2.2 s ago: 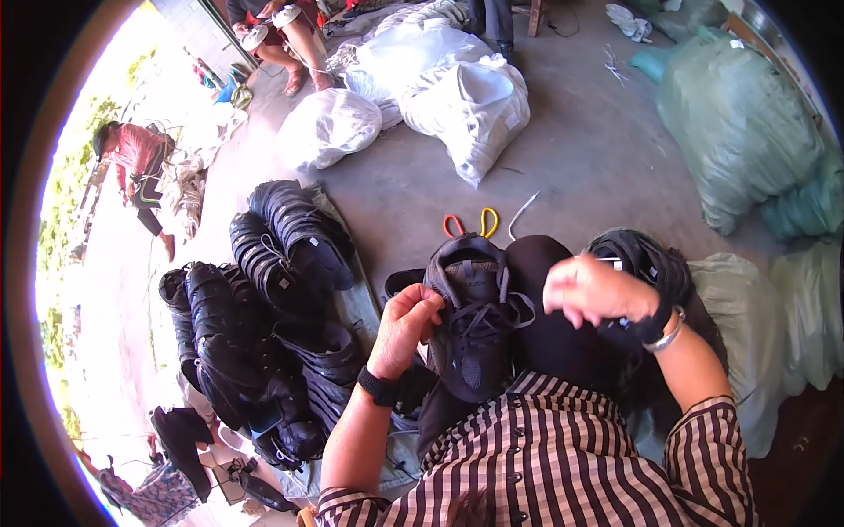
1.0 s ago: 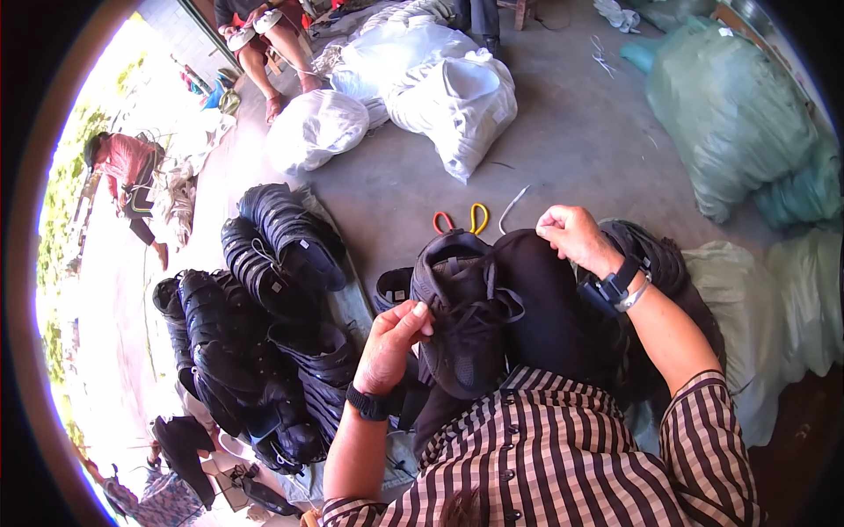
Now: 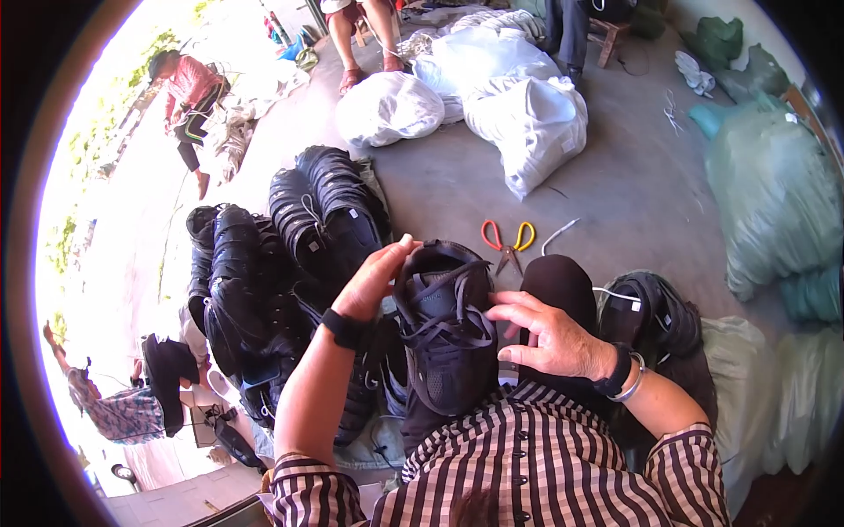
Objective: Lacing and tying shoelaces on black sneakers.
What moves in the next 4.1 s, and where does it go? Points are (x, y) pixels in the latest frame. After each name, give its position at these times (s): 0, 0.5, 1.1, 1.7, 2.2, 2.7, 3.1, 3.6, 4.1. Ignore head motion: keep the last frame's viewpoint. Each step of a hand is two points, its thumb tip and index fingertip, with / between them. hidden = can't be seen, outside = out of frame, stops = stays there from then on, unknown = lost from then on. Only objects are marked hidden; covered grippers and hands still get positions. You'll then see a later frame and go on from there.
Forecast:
black sneaker upper: (448, 327) (491, 326) (499, 314) (481, 402) (481, 402) hidden hidden hidden hidden
black sneaker upper: (390, 353) (437, 290) (438, 237) (499, 322) (501, 318) (497, 315) (503, 315) (509, 315) (510, 315)
left hand: (411, 246)/(425, 249) (406, 304)/(399, 311) (419, 266)/(407, 249) (426, 248)/(445, 232) (439, 255)/(449, 240) (478, 234)/(488, 214) (492, 316)/(448, 236) (502, 325)/(464, 240) (503, 331)/(472, 243)
right hand: (504, 358)/(495, 317) (553, 312)/(541, 277) (556, 301)/(547, 265) (542, 313)/(537, 266) (553, 330)/(539, 304) (530, 281)/(532, 237) (515, 273)/(531, 254) (542, 280)/(549, 271) (552, 289)/(563, 281)

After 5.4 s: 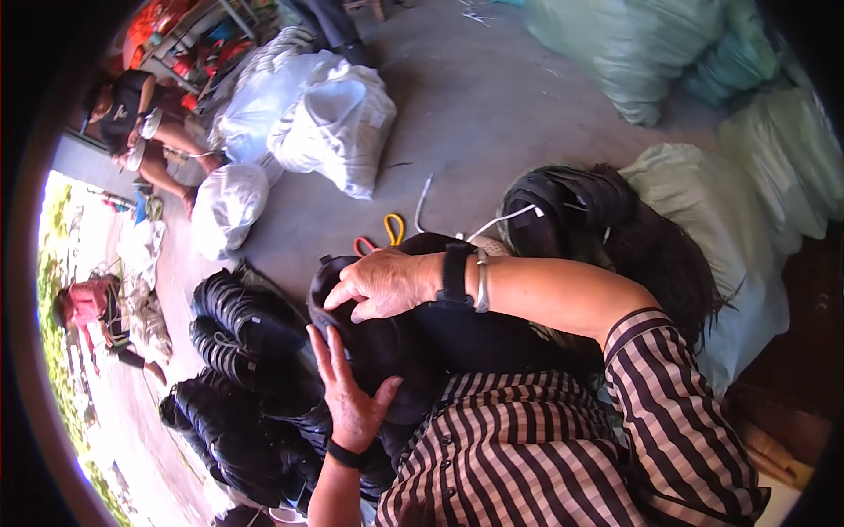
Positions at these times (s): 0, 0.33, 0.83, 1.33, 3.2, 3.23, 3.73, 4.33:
dark shoelace: hidden hidden (587, 329) hidden (545, 239) (541, 238) (436, 330) (412, 344)
left hand: (404, 379)/(324, 329) (400, 378)/(324, 327) (379, 388)/(336, 330) outside/(346, 522) outside/(398, 521) outside/(411, 522) (403, 455)/(398, 431) (376, 352)/(326, 317)
right hand: (363, 317)/(330, 310) (570, 205)/(561, 213) (567, 303)/(569, 307) (568, 288)/(566, 292) (537, 204)/(533, 201) (533, 203)/(528, 200) (443, 324)/(439, 323) (415, 339)/(420, 332)

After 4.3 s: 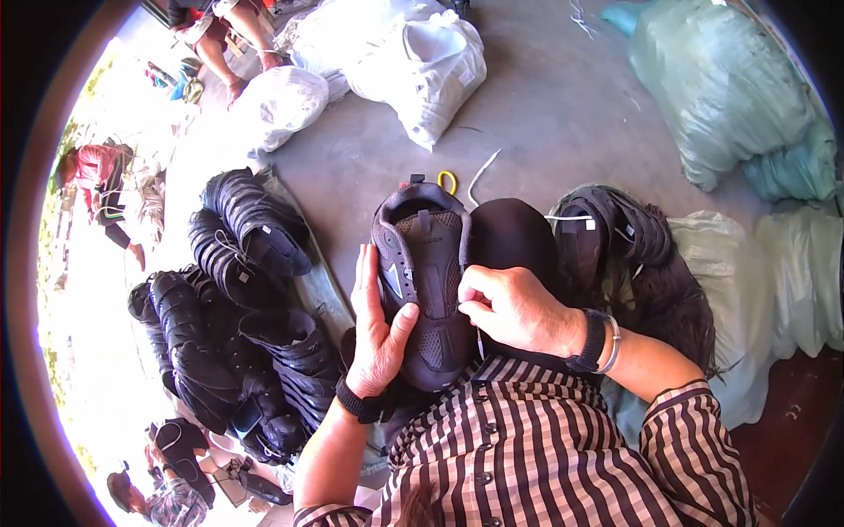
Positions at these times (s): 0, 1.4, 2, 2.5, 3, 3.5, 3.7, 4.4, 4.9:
black sneaker upper: (426, 283) (426, 281) (424, 281) (422, 279) (423, 262) (432, 280) stops
dark shoelace: (459, 308) (451, 307) (453, 311) (444, 320) (451, 309) (455, 306) (434, 292) (453, 278) (451, 281)
small stack of black sneaker uppers: (348, 349) (348, 349) (348, 349) (348, 349) (348, 349) (348, 349) (348, 349) (348, 349) (345, 377)
right hand: (464, 304)/(472, 299) (458, 303)/(462, 305) (461, 310)/(469, 303) (458, 311)/(460, 308) (460, 310)/(460, 303) (477, 303)/(474, 291) (494, 307)/(496, 298) (503, 297)/(509, 291) (502, 299)/(508, 293)

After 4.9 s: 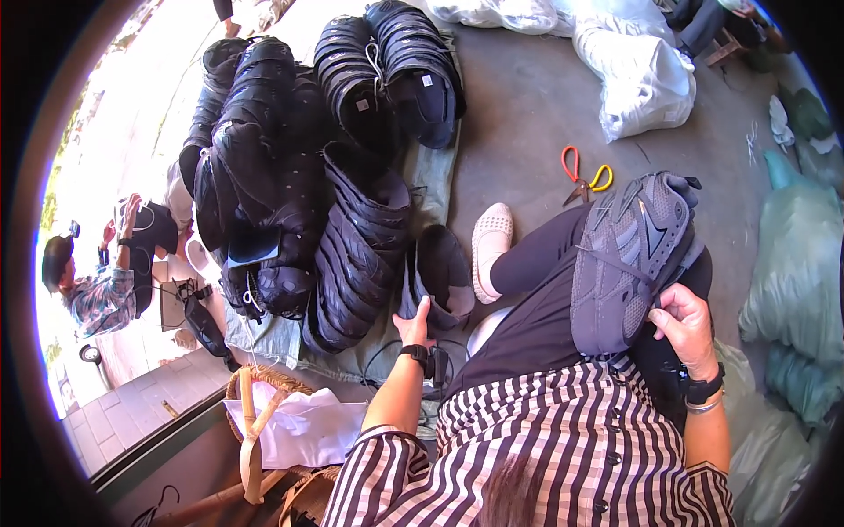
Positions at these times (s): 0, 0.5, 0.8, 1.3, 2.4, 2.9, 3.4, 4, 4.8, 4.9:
dark shoelace: (620, 266) (615, 264) (612, 264) (616, 298) (569, 285) (565, 287) (567, 284) (555, 267) (686, 311) (701, 315)
small stack of black sneaker uppers: (438, 277) (443, 253) stops
left hand: (427, 297)/(393, 312) (434, 423)/(430, 419) (430, 414)/(424, 410) (595, 288)/(620, 253) (543, 262)/(530, 260) (553, 272)/(548, 259) (289, 160)/(290, 157) (255, 164)/(265, 169) (450, 160)/(458, 151) (507, 185)/(513, 187)
right hand: (652, 311)/(659, 311) (645, 308)/(653, 308) (649, 313)/(653, 308) (678, 349)/(684, 348) (667, 371)/(666, 369) (665, 379)/(665, 379) (678, 407)/(679, 409) (711, 408)/(710, 394) (769, 378)/(774, 355) (781, 387)/(788, 367)

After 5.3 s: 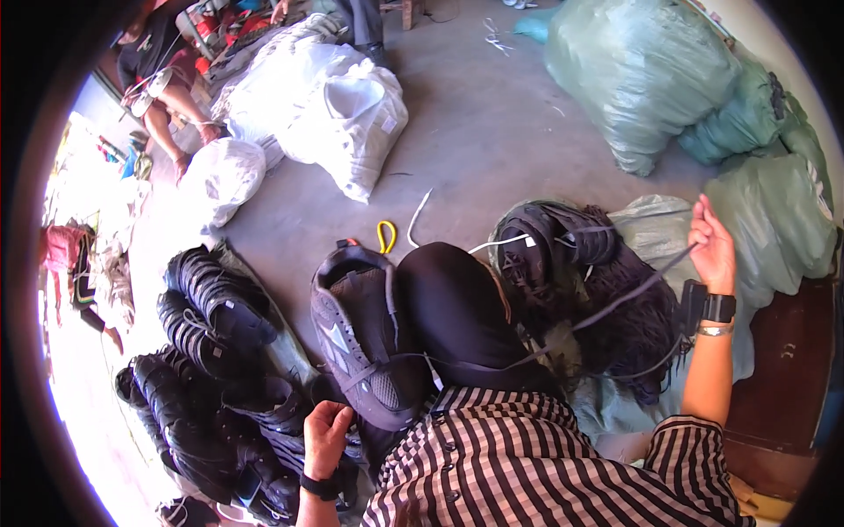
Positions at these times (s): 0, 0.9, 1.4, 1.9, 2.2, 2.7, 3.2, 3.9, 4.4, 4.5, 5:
black sneaker upper: (367, 336) (367, 336) (367, 336) (367, 336) (370, 326) (372, 316) (368, 317) (367, 322) (360, 303) (359, 296) (346, 291)
dark shoelace: (396, 358) (401, 360) (386, 371) (397, 353) (408, 349) (411, 350) (415, 354) (420, 349) (397, 327) (400, 325) (383, 316)
left hand: (351, 410)/(349, 409) (330, 393)/(331, 397) (180, 471)/(182, 470) (267, 372)/(255, 345) (378, 332)/(379, 324) (402, 345)/(394, 343) (406, 346)/(399, 342) (415, 353)/(408, 354) (382, 313)/(384, 319) (392, 322)/(387, 329) (367, 355)/(367, 342)
right hand: (707, 211)/(700, 195) (730, 281)/(733, 272) (693, 318)/(692, 311) (495, 293)/(487, 291) (422, 348)/(419, 344) (421, 347)/(424, 349) (419, 354)/(422, 359) (414, 351)/(421, 359) (417, 354)/(413, 340) (417, 353)/(417, 340) (389, 341)/(394, 333)

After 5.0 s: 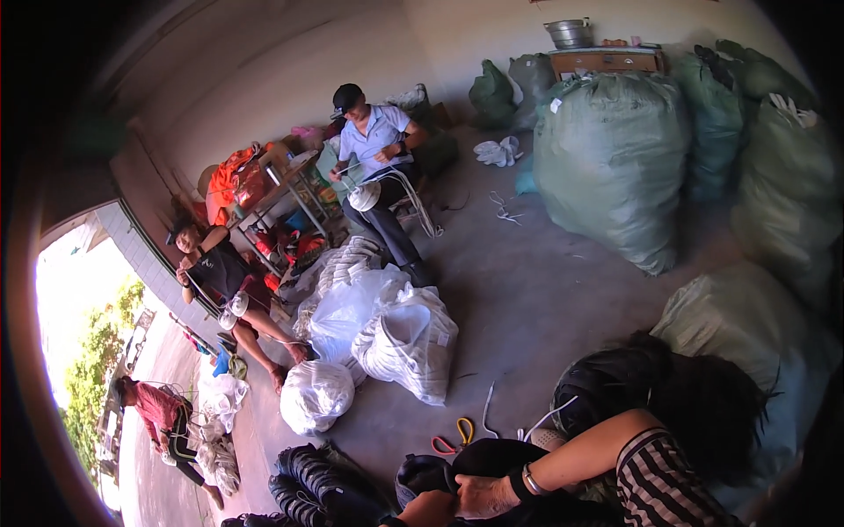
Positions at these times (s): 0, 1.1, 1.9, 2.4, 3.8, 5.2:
black sneaker upper: (425, 481) (426, 474) (434, 506) (443, 506) (439, 498) (421, 512)
dark shoelace: (456, 494) hidden (521, 465) (460, 526) (444, 517) (407, 460)
left hand: (447, 521)/(447, 513) (423, 497)/(419, 499) (408, 517)/(409, 514) outside (445, 517)/(429, 509) (422, 486)/(406, 464)
right hand: (463, 510)/(466, 504) (465, 519)/(455, 511) (593, 338)/(596, 352) (466, 517)/(479, 526) (455, 517)/(456, 519) (416, 435)/(422, 434)

